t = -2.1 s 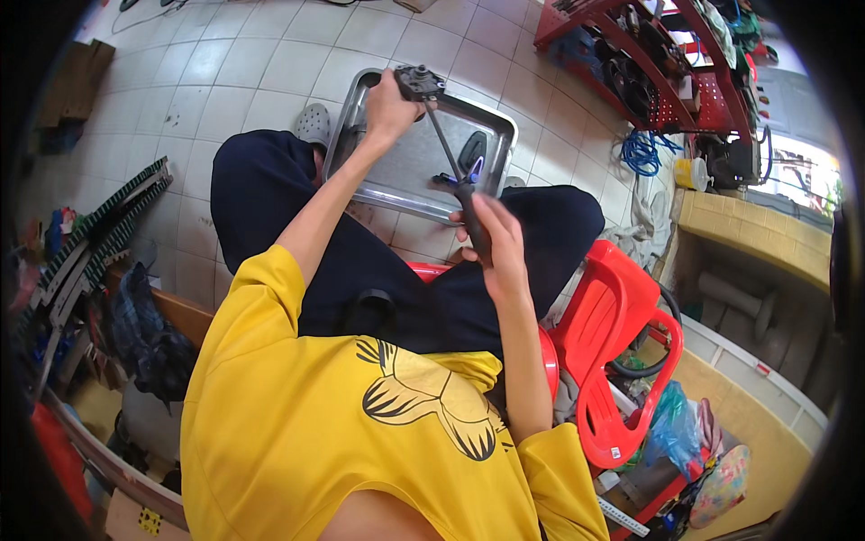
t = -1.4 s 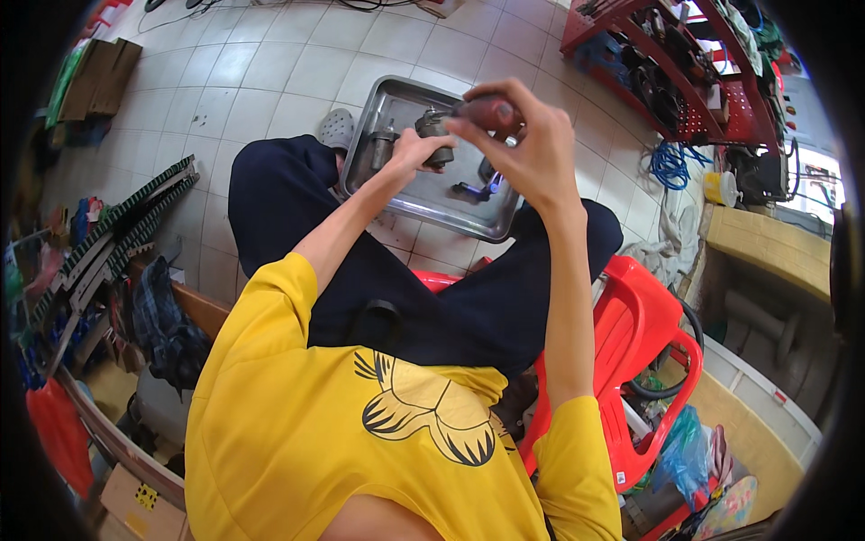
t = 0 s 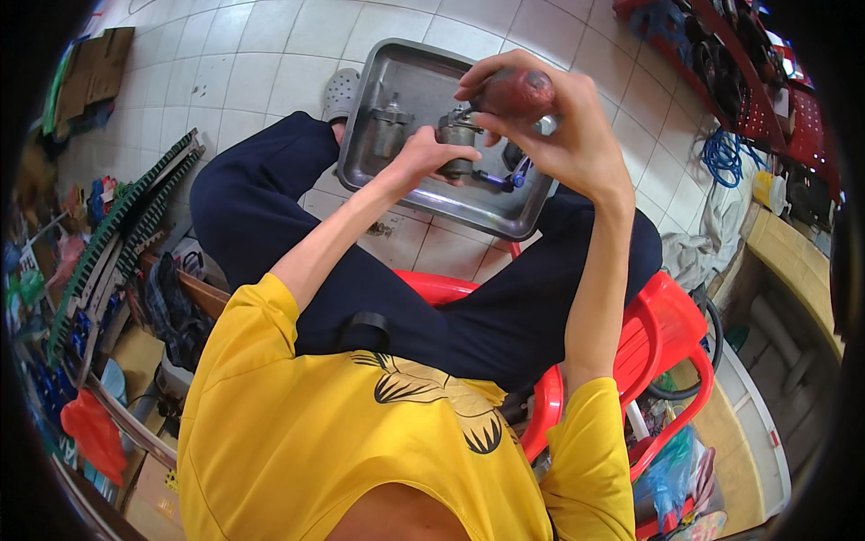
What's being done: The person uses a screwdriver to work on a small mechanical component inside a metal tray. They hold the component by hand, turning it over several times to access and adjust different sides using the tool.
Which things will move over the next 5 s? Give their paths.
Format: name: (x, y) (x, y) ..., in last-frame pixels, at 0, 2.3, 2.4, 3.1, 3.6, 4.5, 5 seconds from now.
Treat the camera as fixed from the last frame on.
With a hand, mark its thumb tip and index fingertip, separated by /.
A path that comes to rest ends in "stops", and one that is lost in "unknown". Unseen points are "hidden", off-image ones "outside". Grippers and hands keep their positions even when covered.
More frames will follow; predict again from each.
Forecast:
screwdriver with red and black handle: (503, 96) (527, 82) (524, 81) (511, 76) (505, 72) (508, 71) (498, 80)
right hand: (463, 136)/(476, 84) (494, 98)/(511, 53) (498, 102)/(514, 56) (500, 98)/(509, 46) (487, 93)/(515, 48) (485, 89)/(512, 43) (478, 98)/(501, 63)

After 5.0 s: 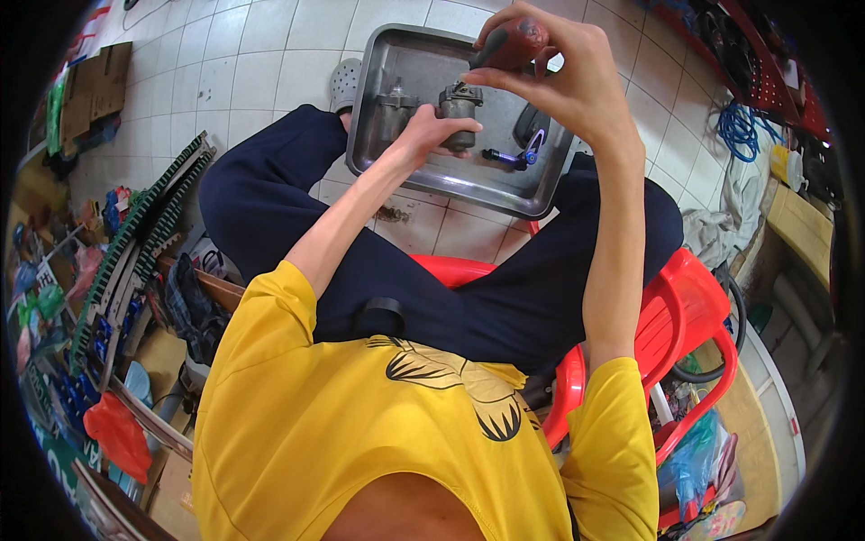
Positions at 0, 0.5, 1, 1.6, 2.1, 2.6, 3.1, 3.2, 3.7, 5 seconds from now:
screwdriver with red and black handle: (495, 53) (554, 15) (550, 21) (557, 26) (547, 29) (549, 31) (548, 29) (548, 28) (533, 48) (573, 124)
grey metal starter motor: (458, 118) (461, 113) (474, 125) (470, 143) (469, 139) (469, 116) (461, 110) stops
left hand: (479, 128)/(466, 122) (481, 120)/(463, 120) (489, 126)/(476, 138) (479, 125)/(478, 143) (475, 119)/(481, 144) (484, 130)/(450, 124) (469, 128)/(437, 101) (471, 132)/(439, 106) (444, 127)/(421, 114) (486, 152)/(484, 140)
right hand: (476, 73)/(496, 36) (512, 14)/(544, 2) (530, 4)/outside outside (536, 3)/(565, 0) (540, 3)/outside (538, 3)/(571, 0) (534, 4)/outside (510, 45)/(531, 34) (568, 102)/(582, 108)

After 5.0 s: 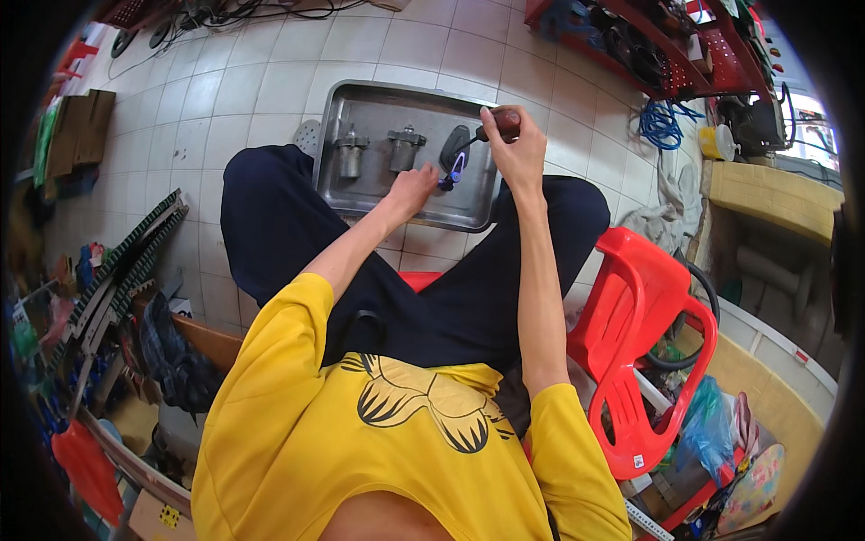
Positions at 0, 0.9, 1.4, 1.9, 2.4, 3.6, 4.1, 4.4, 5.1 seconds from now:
screwdriver with red and black handle: (489, 131) (461, 137) (457, 137) (461, 135) (459, 141) (448, 145) (449, 135) stops
black mirror with blue stem: (456, 160) (433, 161) stops
right hand: (481, 113)/(494, 118) (453, 123)/(466, 120) (450, 124)/(464, 119) (455, 122)/(471, 118) (441, 134)/(464, 130) (424, 145)/(447, 133) (438, 140)/(449, 118) (438, 135)/(449, 112) (435, 125)/(445, 116)

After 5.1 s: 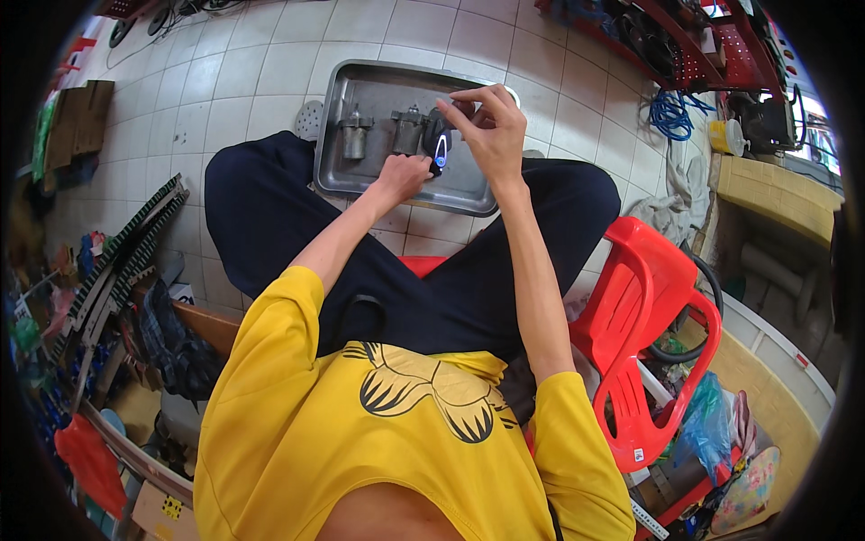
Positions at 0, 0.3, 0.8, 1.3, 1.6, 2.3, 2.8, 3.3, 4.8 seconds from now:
screwdriver with red and black handle: (458, 112) (462, 106) (460, 100) (441, 88) (434, 86) (454, 103) (458, 83) (440, 77) (450, 70)
black mirror with blue stem: (438, 142) (437, 140) (437, 142) (438, 146) (437, 152) (438, 152) (441, 137) (434, 127) (433, 123)
left hand: (430, 176)/(422, 169) (429, 177)/(422, 169) (428, 182)/(417, 171) (432, 183)/(420, 169) (433, 184)/(422, 169) (432, 185)/(421, 172) (439, 170)/(425, 162) (434, 159)/(422, 151) (431, 158)/(420, 151)
right hand: (445, 106)/(455, 97) (454, 98)/(458, 89) (449, 96)/(453, 82) (420, 94)/(427, 82) (410, 81)/(422, 75) (439, 114)/(446, 96) (444, 86)/(453, 77) (430, 82)/(434, 67) (438, 72)/(441, 59)

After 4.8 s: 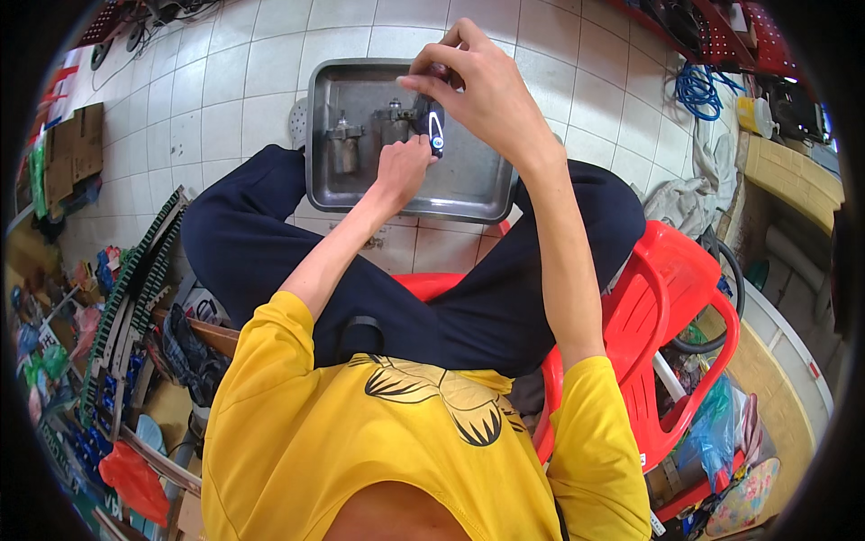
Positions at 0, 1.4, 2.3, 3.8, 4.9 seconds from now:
left hand: (434, 158)/(421, 151) (436, 190)/(438, 161) (432, 170)/(423, 162) (432, 111)/(421, 76) (424, 106)/(427, 73)
right hand: (421, 84)/(422, 66) (401, 82)/(417, 66) (424, 93)/(428, 75) (415, 102)/(417, 78) (423, 96)/(425, 65)

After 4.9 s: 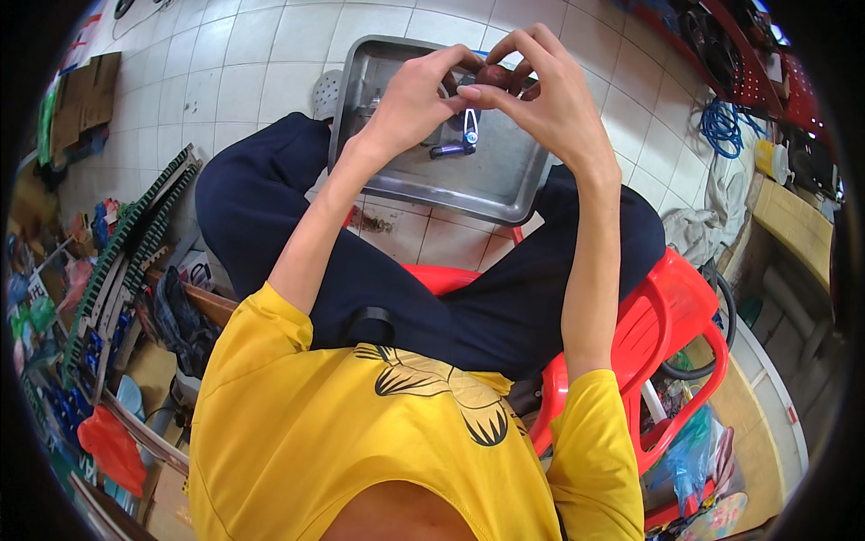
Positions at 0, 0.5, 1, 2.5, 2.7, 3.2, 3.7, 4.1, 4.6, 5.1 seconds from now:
screwdriver with red and black handle: (487, 81) (481, 75) (484, 72) (489, 80) (488, 88) (483, 64) (467, 69) (490, 63) (541, 52) (564, 62)
left hand: (471, 98)/(478, 66) (477, 95)/(484, 59) (481, 95)/(483, 61) (473, 90)/(474, 64) (475, 93)/(474, 63) (479, 83)/(468, 49) (483, 87)/(467, 53) (455, 48)/(453, 49) (459, 101)/(461, 89) (452, 107)/(456, 96)
right hand: (477, 89)/(484, 58) (487, 86)/(489, 57) (487, 87)/(484, 49) (475, 96)/(490, 56) (477, 106)/(492, 71) (484, 82)/(489, 40) (471, 88)/(468, 50) (481, 75)/(480, 36) (528, 49)/(539, 22) (565, 59)/(573, 34)

